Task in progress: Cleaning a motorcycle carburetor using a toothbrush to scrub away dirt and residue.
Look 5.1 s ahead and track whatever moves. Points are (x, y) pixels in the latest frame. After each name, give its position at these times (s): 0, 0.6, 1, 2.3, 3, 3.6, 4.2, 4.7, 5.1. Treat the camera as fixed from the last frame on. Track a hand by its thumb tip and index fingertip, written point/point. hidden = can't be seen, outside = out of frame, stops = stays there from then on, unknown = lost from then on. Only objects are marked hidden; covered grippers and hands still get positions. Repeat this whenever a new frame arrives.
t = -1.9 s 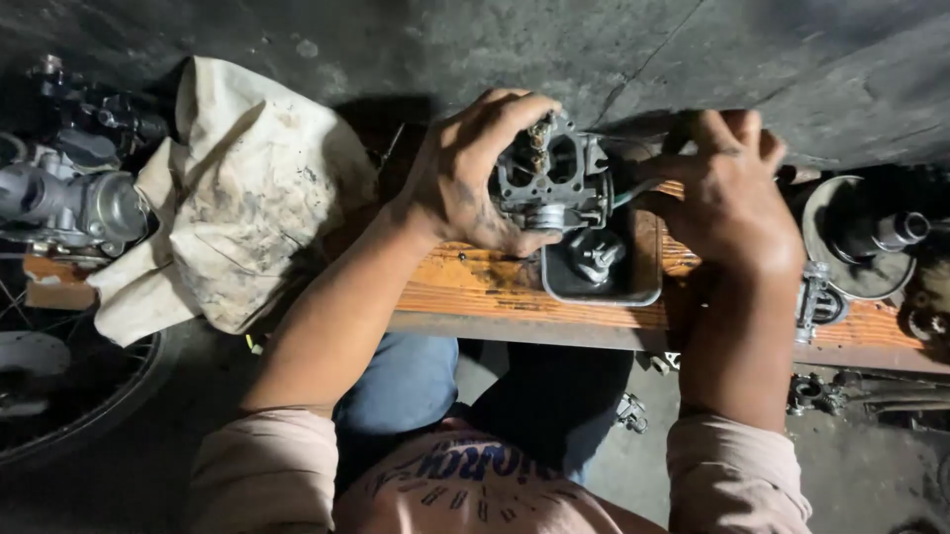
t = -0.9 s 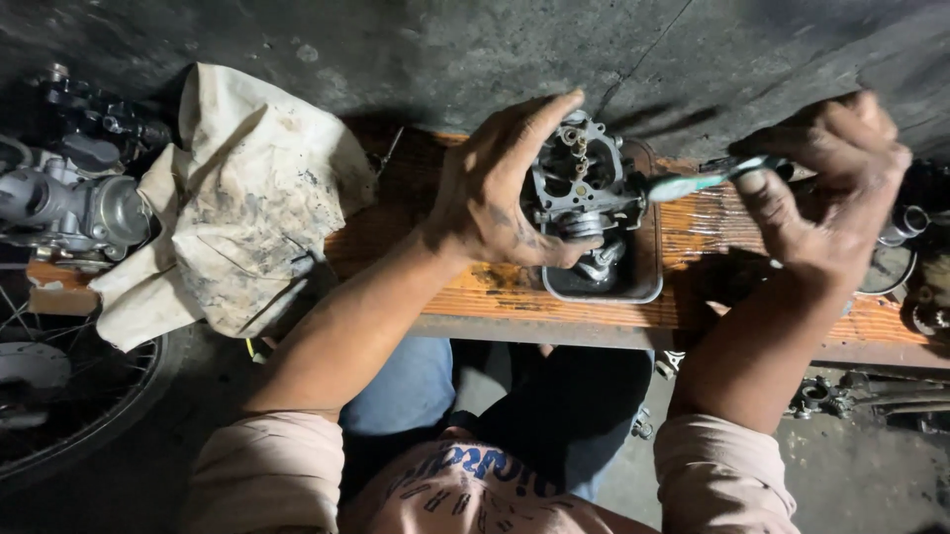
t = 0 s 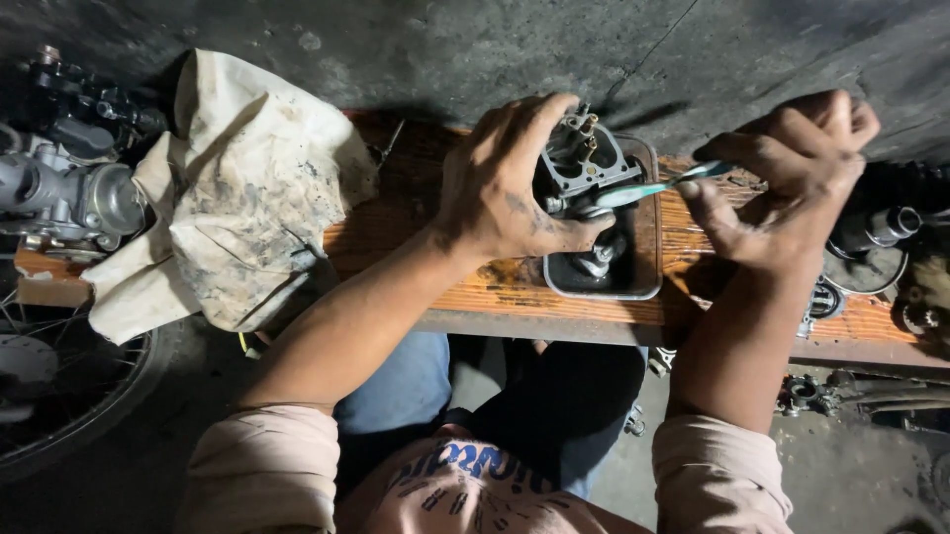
grey metal carburetor body: (582, 163) (575, 158) (578, 157) (580, 168) (587, 190) (599, 199) stops
green and white toothbrush: (680, 179) (696, 164) (688, 165) (704, 171) (720, 157) (732, 146) (723, 153) (735, 146) (712, 151)
left hand: (607, 227)/(570, 100) (603, 215)/(556, 97) (608, 212)/(556, 100) (605, 226)/(566, 109) (579, 255)/(577, 121) (584, 257)/(599, 115) (593, 255)/(613, 131) (586, 254)/(607, 129) (587, 250)/(607, 141)
right hand: (696, 181)/(700, 155) (711, 173)/(722, 133) (703, 170)/(711, 134) (734, 169)/(803, 149) (698, 144)/(738, 147) (730, 140)/(779, 169) (741, 167)/(773, 181) (753, 140)/(780, 180) (721, 154)/(729, 164)

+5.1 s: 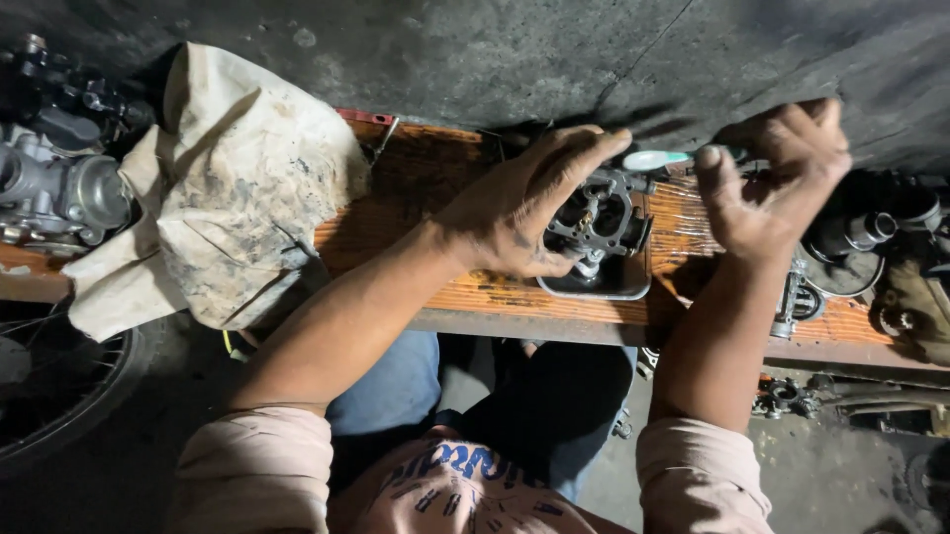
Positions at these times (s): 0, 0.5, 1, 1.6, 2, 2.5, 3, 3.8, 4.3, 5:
grey metal carburetor body: (597, 206) (601, 209) (599, 203) (601, 209) (602, 211) (604, 215) (606, 218) (610, 163) (576, 143) (572, 148)
green and white toothbrush: (707, 156) (698, 166) (696, 165) (705, 166) (742, 157) (752, 143) (702, 169) (713, 194) (739, 128) (664, 195)
left hand: (584, 252)/(607, 143) (580, 252)/(623, 145) (583, 249)/(616, 143) (586, 256)/(611, 146) (582, 269)/(613, 144) (585, 273)/(609, 152) (586, 274)/(622, 165) (636, 213)/(613, 102) (600, 215)/(540, 70) (592, 215)/(542, 73)
right hand: (716, 158)/(722, 169) (698, 155)/(697, 177) (708, 163)/(703, 161) (715, 166)/(719, 174) (771, 164)/(760, 166) (766, 138)/(755, 160) (709, 227)/(643, 142) (620, 175)/(657, 164) (773, 110)/(745, 165) (668, 167)/(712, 194)

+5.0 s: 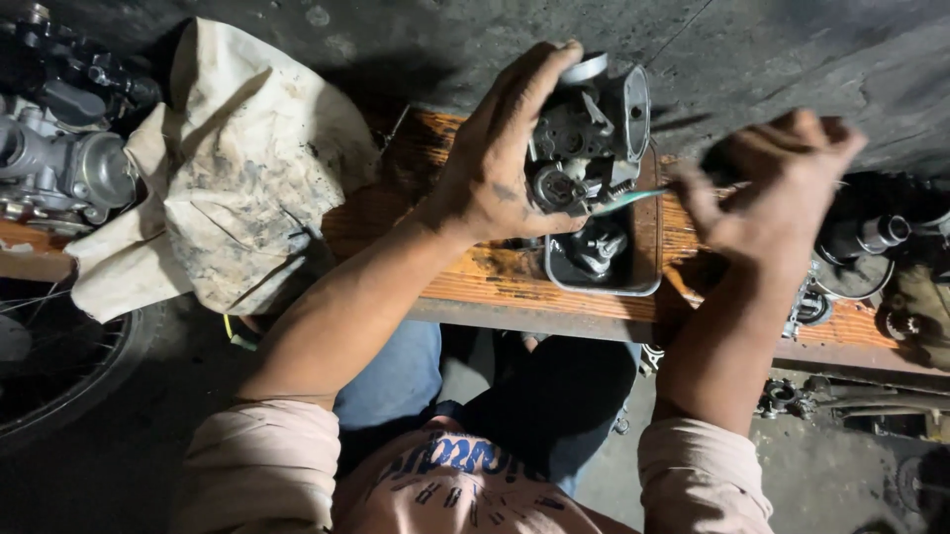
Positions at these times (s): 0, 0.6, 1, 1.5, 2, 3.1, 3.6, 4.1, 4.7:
grey metal carburetor body: (588, 136) (611, 212) (617, 213) (615, 212) (611, 216) (606, 198) (613, 203) (601, 209) (597, 195)
green and white toothbrush: (675, 188) (711, 165) (757, 155) (751, 145) (723, 157) (754, 167) (734, 167) (727, 175) (776, 145)
left hand: (604, 207)/(561, 58) (635, 237)/(643, 142) (632, 249)/(645, 148) (630, 255)/(638, 149) (610, 237)/(636, 163) (621, 198)/(656, 192) (623, 193)/(656, 181) (602, 274)/(628, 131) (585, 287)/(613, 111)
right hand: (682, 159)/(725, 188) (747, 140)/(749, 173) (797, 121)/(802, 164) (782, 117)/(806, 167) (746, 122)/(727, 160) (790, 128)/(769, 169) (781, 141)/(783, 179) (777, 141)/(773, 184) (822, 120)/(808, 176)

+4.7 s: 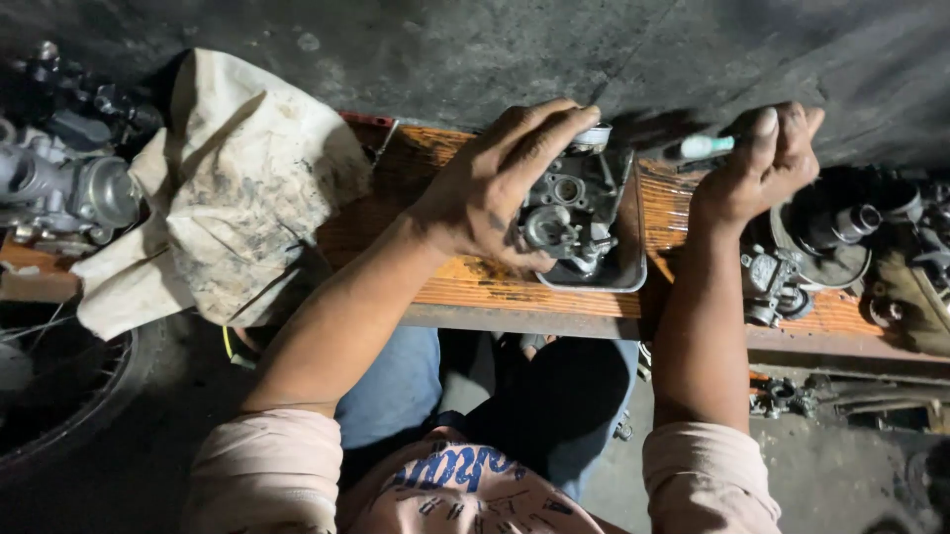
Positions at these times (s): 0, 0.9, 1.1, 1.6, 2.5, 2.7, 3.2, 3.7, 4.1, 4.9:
grey metal carburetor body: (572, 193) (574, 179) (572, 162) (569, 162) (568, 151) (566, 149) (568, 153) (581, 162) (580, 163) (589, 174)
green and white toothbrush: (739, 142) (686, 166) (679, 159) (675, 164) (663, 170) (691, 167) (771, 157) (661, 184) (711, 162) (717, 161)
left hand: (567, 280)/(580, 115) (580, 240)/(573, 102) (576, 241)/(561, 89) (585, 230)/(569, 104) (584, 222)/(555, 92) (583, 212)/(552, 89) (578, 232)/(562, 91) (585, 220)/(583, 114) (576, 221)/(582, 110) (584, 233)/(589, 116)
right hand: (777, 117)/(772, 170) (733, 148)/(738, 158) (722, 154)/(744, 147) (722, 142)/(729, 157) (695, 138)/(710, 157) (617, 180)/(635, 170) (830, 131)/(796, 141) (700, 152)/(687, 153) (775, 124)/(757, 161) (784, 133)/(762, 145)

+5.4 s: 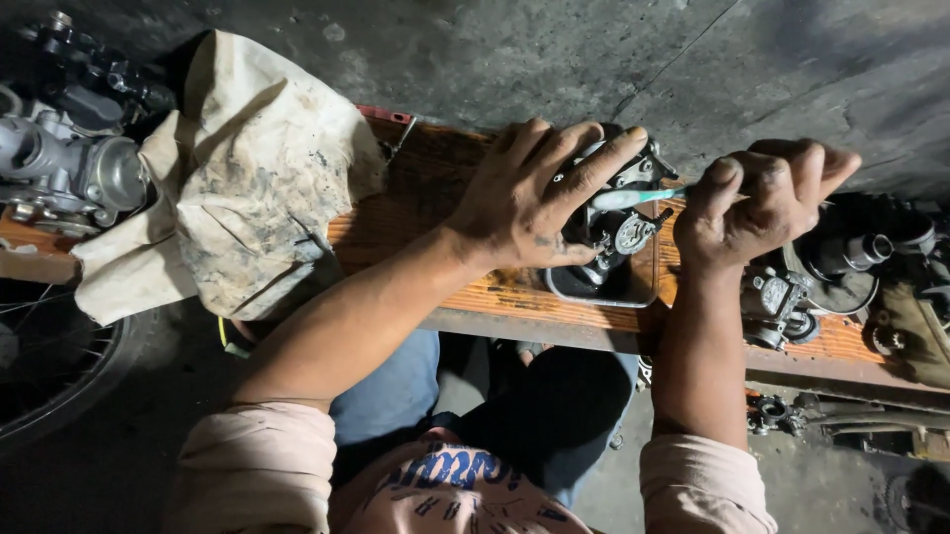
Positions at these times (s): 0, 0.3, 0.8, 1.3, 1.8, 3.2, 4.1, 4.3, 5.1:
grey metal carburetor body: (612, 193) (614, 194) (612, 191) (612, 194) (609, 192) (616, 187) (614, 181) (613, 179) (590, 149)
green and white toothbrush: (680, 193) (702, 186) (704, 182) (706, 186) (710, 188) (692, 192) (681, 192) (724, 178) (671, 195)
left hand: (603, 253)/(628, 138) (606, 248)/(617, 138) (627, 254)/(611, 128) (611, 254)/(614, 140) (616, 242)/(622, 149) (597, 228)/(622, 142) (602, 242)/(613, 135) (606, 235)/(607, 123) (596, 203)/(571, 88)
right hand: (737, 160)/(730, 176) (768, 159)/(757, 177) (767, 160)/(759, 166) (767, 168)/(760, 169) (776, 162)/(773, 179) (753, 169)/(745, 179) (725, 175)/(736, 175) (778, 148)/(783, 172) (691, 155)/(723, 179)

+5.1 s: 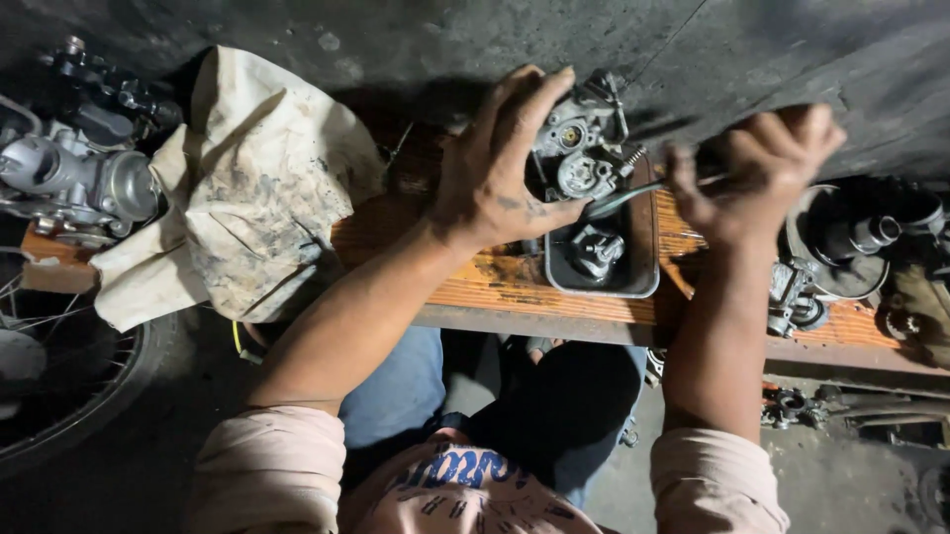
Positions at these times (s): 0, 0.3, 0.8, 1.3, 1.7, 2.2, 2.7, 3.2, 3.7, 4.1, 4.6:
grey metal carburetor body: (579, 141) (565, 138) (583, 153) (594, 191) (591, 175) (599, 203) (593, 205) (601, 217) (599, 220) (606, 223) (606, 216)
green and white toothbrush: (665, 184) (695, 176) (747, 162) (713, 168) (731, 151) (708, 173) (751, 151) (728, 155) (723, 172) (751, 173) (724, 176)
left hand: (590, 195)/(555, 81) (583, 197)/(539, 72) (597, 225)/(557, 80) (584, 262)/(593, 125) (573, 258)/(569, 115) (591, 265)/(611, 129) (587, 266)/(601, 136) (605, 266)/(624, 171) (581, 213)/(631, 200) (604, 218)/(638, 211) (611, 243)/(641, 201)
right hand: (682, 142)/(717, 165) (618, 175)/(633, 168) (827, 133)/(788, 179) (777, 136)/(743, 184) (807, 114)/(779, 161) (770, 136)/(732, 176) (805, 118)/(778, 179) (779, 108)/(770, 175) (774, 123)/(777, 188) (819, 123)/(796, 186) (779, 123)/(775, 186)

